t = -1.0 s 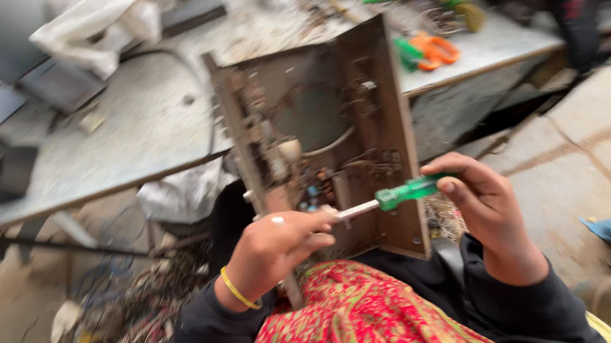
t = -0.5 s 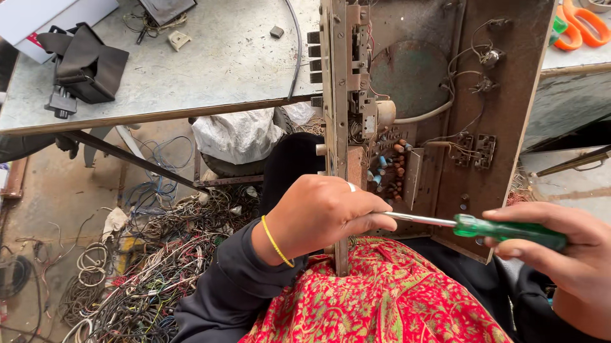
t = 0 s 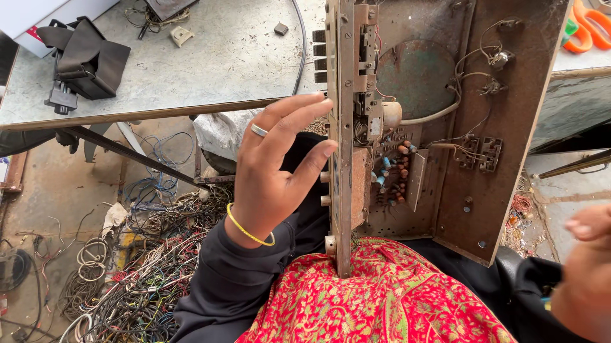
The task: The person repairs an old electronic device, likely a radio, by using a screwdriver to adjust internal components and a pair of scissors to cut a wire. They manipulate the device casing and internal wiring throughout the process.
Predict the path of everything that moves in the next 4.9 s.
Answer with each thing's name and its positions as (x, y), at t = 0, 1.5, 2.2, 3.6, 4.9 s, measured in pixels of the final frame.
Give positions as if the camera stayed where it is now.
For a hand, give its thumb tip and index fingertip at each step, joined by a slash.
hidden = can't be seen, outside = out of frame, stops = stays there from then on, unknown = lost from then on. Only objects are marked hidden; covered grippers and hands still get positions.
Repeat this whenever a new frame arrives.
old metal radio chassis: (430, 129) (420, 124) (421, 118) (418, 120) (416, 141)
large green screwdriver with thick shaft: hidden (566, 99) (566, 66) stops
green screwdriver with thin shaft: (570, 29) (570, 29) (518, 28) (463, 205) (415, 86)
left hand: (336, 144)/(325, 109) (343, 115)/(347, 76) (347, 83)/(339, 80) (417, 210)/(418, 198) (351, 143)/(334, 87)
right hand: (572, 225)/(560, 212) (563, 134)/(587, 114) (536, 26)/(549, 22) (480, 207)/(487, 192) (412, 83)/(453, 62)

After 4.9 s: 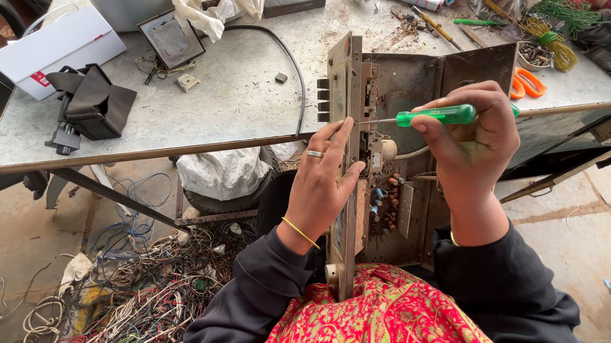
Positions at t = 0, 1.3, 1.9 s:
old metal radio chassis: (415, 162) (419, 176) (423, 181)
green screwdriver with thin shaft: (415, 118) (378, 137) (378, 133)
left hand: (361, 166)/(349, 120) (364, 136)/(364, 130) (369, 138)/(369, 130)
right hand: (417, 115)/(447, 100) (390, 146)/(402, 121) (415, 144)/(411, 121)

